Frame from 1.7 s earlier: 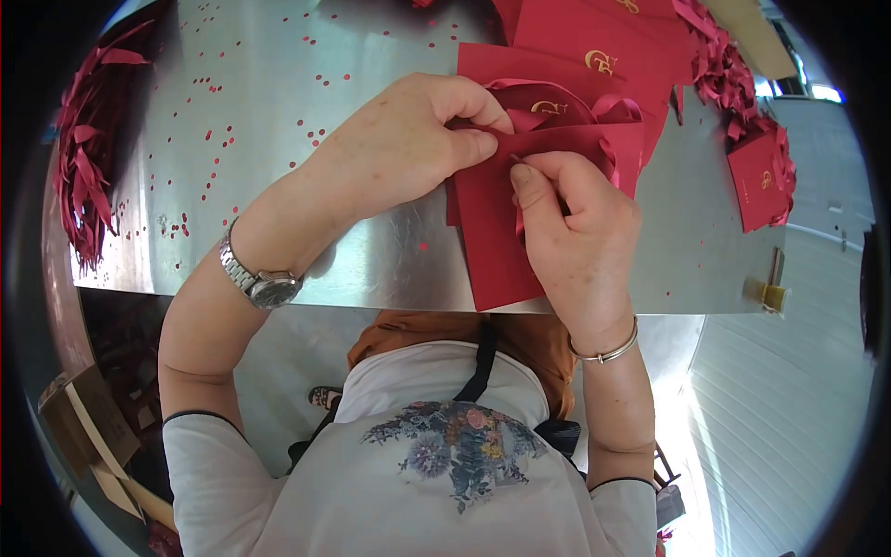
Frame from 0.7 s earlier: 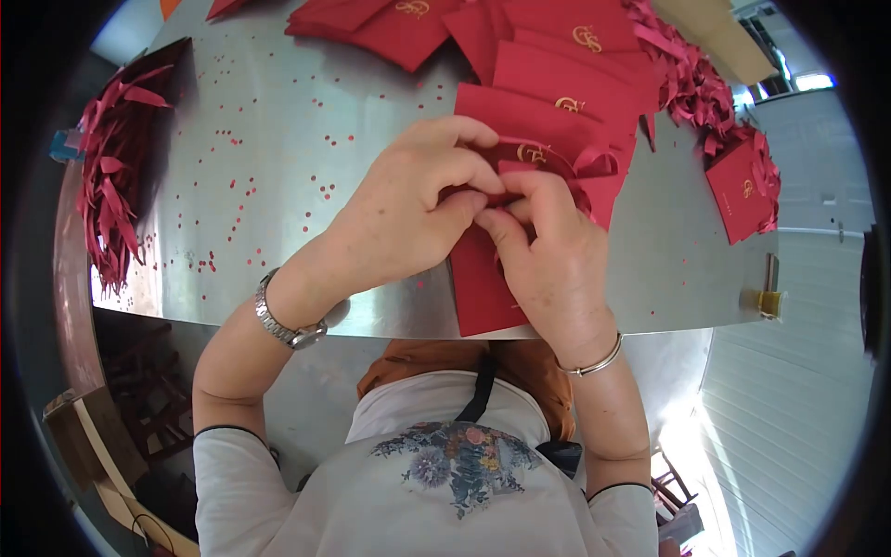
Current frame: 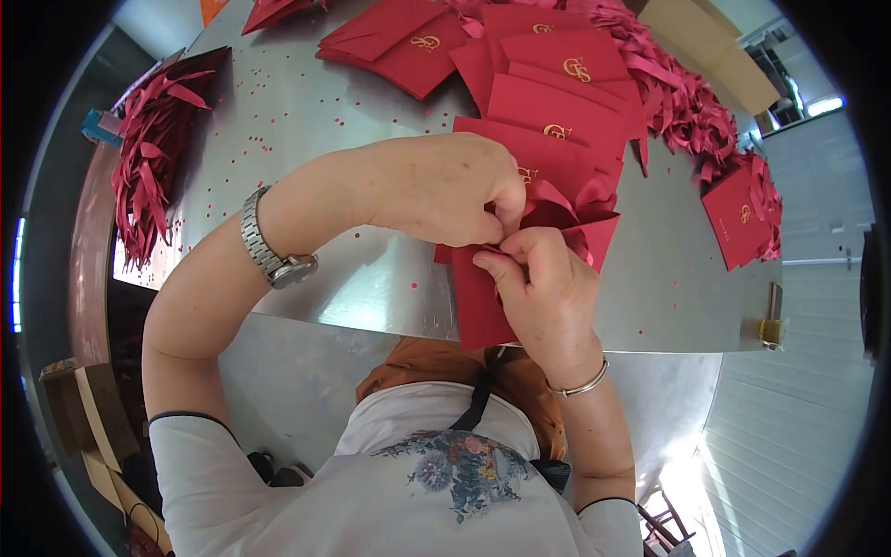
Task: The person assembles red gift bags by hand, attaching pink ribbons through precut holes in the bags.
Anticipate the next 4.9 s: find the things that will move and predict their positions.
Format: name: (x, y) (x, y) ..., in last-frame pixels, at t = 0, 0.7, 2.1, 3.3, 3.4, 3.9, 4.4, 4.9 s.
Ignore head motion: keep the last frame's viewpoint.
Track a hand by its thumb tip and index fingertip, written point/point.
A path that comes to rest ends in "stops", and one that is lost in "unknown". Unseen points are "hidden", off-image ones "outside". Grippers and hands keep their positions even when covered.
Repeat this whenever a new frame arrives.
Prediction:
red gift bag with gold logo: (501, 281) (525, 249) (518, 245) (535, 246) (545, 265) (739, 222) stops
red gift bag with ribbon handles: (526, 188) (526, 188) (484, 172) (521, 183) (543, 205) hidden hidden hidden
red gift bag with gold logo: hidden hidden hidden (551, 172) (551, 172) (551, 172) (569, 220) (543, 238)
pink satin ribbon: (581, 245) (533, 278) (511, 196) (548, 210) (564, 239) (769, 212) hidden hidden
left hand: (483, 231)/(484, 234) (461, 185)/(467, 184) (426, 162)/(455, 155) (473, 221)/(465, 202) (487, 230)/(485, 207) (508, 224)/(520, 199) (518, 242)/(530, 213) (515, 271)/(525, 243)
right hand: (477, 257)/(512, 250) (524, 305)/(575, 263) (525, 305)/(566, 252) (574, 296)/(628, 256) (598, 295)/(622, 268) (754, 260)/(760, 262) (740, 267)/(761, 268) (573, 266)/(589, 237)

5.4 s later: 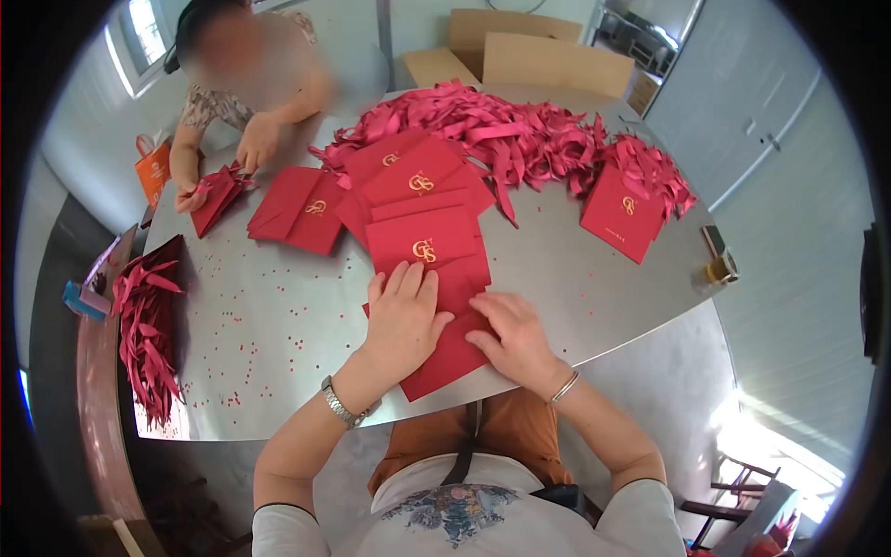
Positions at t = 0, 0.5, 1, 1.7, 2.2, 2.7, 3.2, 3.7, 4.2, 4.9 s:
red gift bag with gold logo: (439, 341) (434, 333) (424, 350) (422, 364) (418, 363) (430, 357) (429, 349) (427, 350) (418, 340) (411, 342)
pink satin ribbon: (504, 201) (508, 198) (486, 246) (496, 263) (499, 260) (508, 258) (508, 255) (508, 257) (497, 261) (488, 259)
left hand: (443, 318)/(433, 275) (441, 311)/(431, 272) (436, 305)/(432, 290) (440, 310)/(432, 292) (434, 312)/(429, 295) (432, 315)/(427, 297) (431, 315)/(428, 298) (429, 313)/(429, 296) (421, 314)/(427, 303) (412, 321)/(427, 302)
right hand: (481, 324)/(480, 298) (530, 229)/(524, 226) (470, 318)/(467, 312) (447, 320)/(448, 309) (447, 314)/(444, 302) (447, 314)/(444, 304) (446, 314)/(443, 304) (444, 315)/(441, 307) (455, 316)/(451, 306) (437, 317)/(435, 312)

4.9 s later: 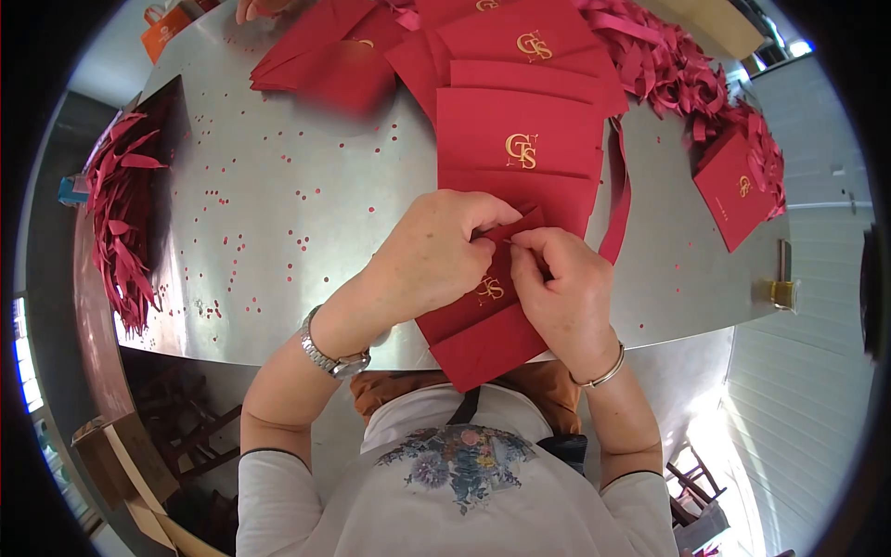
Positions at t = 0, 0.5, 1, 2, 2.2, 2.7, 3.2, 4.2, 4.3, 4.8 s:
red gift bag with gold logo: (487, 299) (486, 299) (488, 309) (511, 303) (510, 298) (509, 312) (510, 303) (515, 311) stops
pink satin ribbon: (620, 195) (618, 199) (615, 207) (614, 164) (618, 202) (628, 189) (658, 200) (654, 197) (652, 197) (663, 202)
left hand: (481, 245)/(508, 220) (477, 243)/(500, 220) (476, 257)/(480, 233) (505, 253)/(509, 236) (504, 254)/(507, 239) (501, 254)/(512, 235) (507, 242)/(505, 211) (515, 243)/(510, 220) (517, 245)/(511, 222) (507, 241)/(500, 221)
right hand: (520, 249)/(522, 243) (544, 248)/(545, 238) (539, 257)/(536, 244) (571, 233)/(572, 226) (550, 255)/(556, 250) (537, 258)/(544, 262) (544, 255)/(553, 258) stops

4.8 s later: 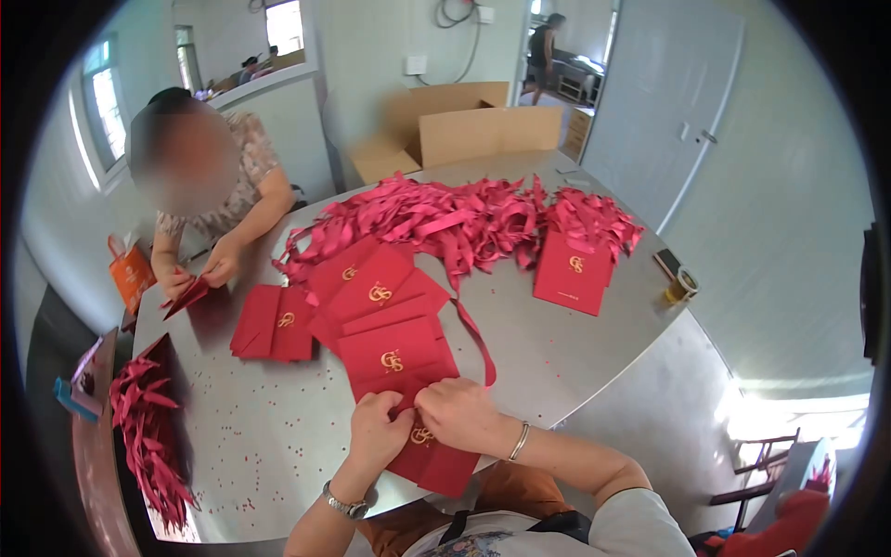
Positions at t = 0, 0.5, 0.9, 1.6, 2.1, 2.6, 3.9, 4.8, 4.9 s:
pink satin ribbon: (477, 343) (461, 351) (457, 356) (445, 346) (445, 351) (452, 353) (396, 387) (475, 377) (476, 375)
left hand: (409, 412)/(401, 403) (402, 414)/(398, 405) (401, 414)/(402, 405) (405, 419)/(404, 411) (406, 406)/(411, 399) (419, 414)/(417, 413) (79, 322)/(55, 326) (406, 408)/(413, 393) (406, 409)/(413, 395)
right hand: (427, 409)/(431, 407) (428, 409)/(428, 404) (421, 410)/(421, 406) (415, 406)/(411, 392) (419, 405)/(420, 394) (433, 411)/(437, 399) (435, 399)/(435, 387) (426, 408)/(429, 396) (428, 407)/(431, 396)

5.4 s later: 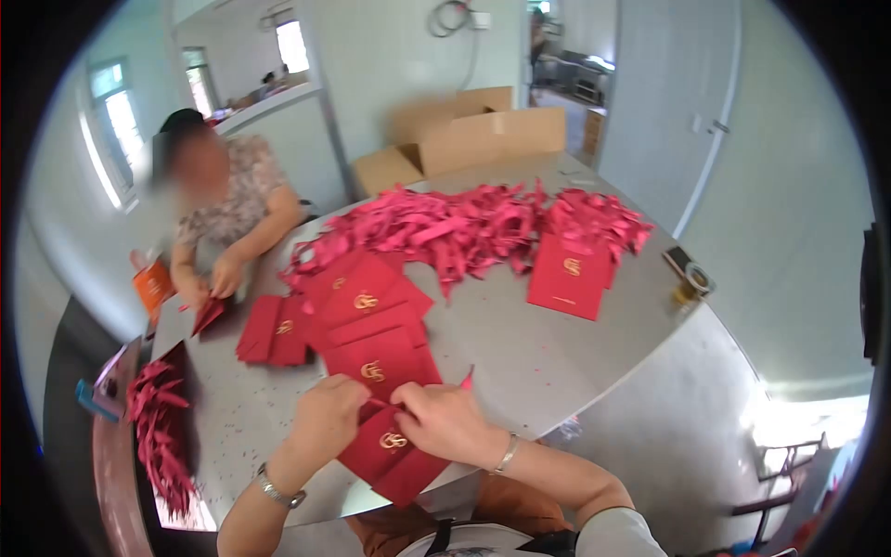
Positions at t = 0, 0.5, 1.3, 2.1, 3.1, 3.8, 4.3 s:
red gift bag with gold logo: (393, 451) (406, 446) (398, 437) (388, 419) (385, 417) (389, 421) (380, 432)
pink satin ribbon: (452, 387) (472, 385) (392, 389) (422, 391) (433, 390) (401, 417) (386, 391)
left hand: (357, 402)/(365, 400) (367, 443)/(362, 426) (363, 434)/(359, 421) (345, 402)/(346, 400) (348, 403)/(350, 395) (353, 405)/(354, 396) (357, 419)/(359, 403)
right hand: (399, 414)/(402, 400) (407, 407)/(412, 392) (407, 395)/(410, 382) (460, 409)/(449, 370) (541, 439)/(505, 392) (396, 406)/(388, 401) (373, 420)/(373, 418)

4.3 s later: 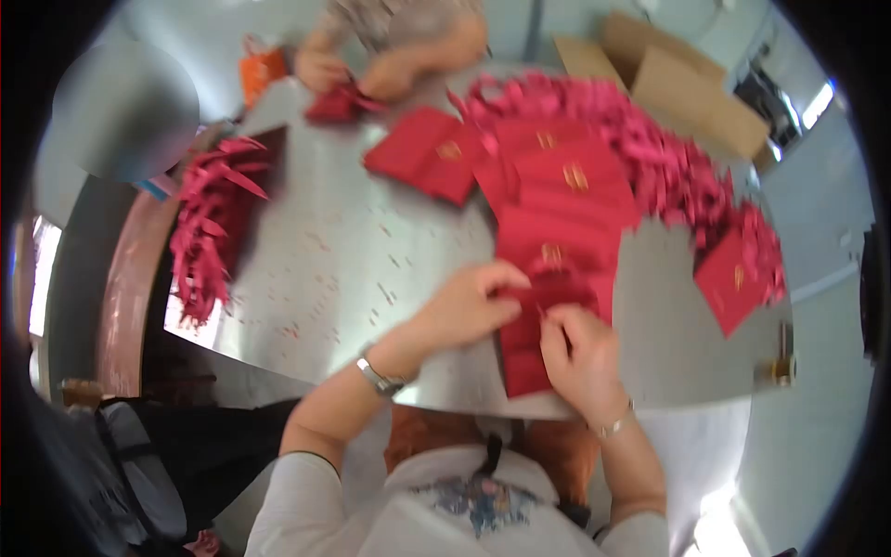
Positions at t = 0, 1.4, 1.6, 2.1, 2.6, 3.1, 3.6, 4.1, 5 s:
left hand: (514, 308)/(523, 289) (519, 312)/(522, 300) (519, 311)/(522, 297) (511, 312)/(516, 305) (518, 313)/(527, 299) (509, 312)/(517, 304) (512, 313)/(523, 305) stops

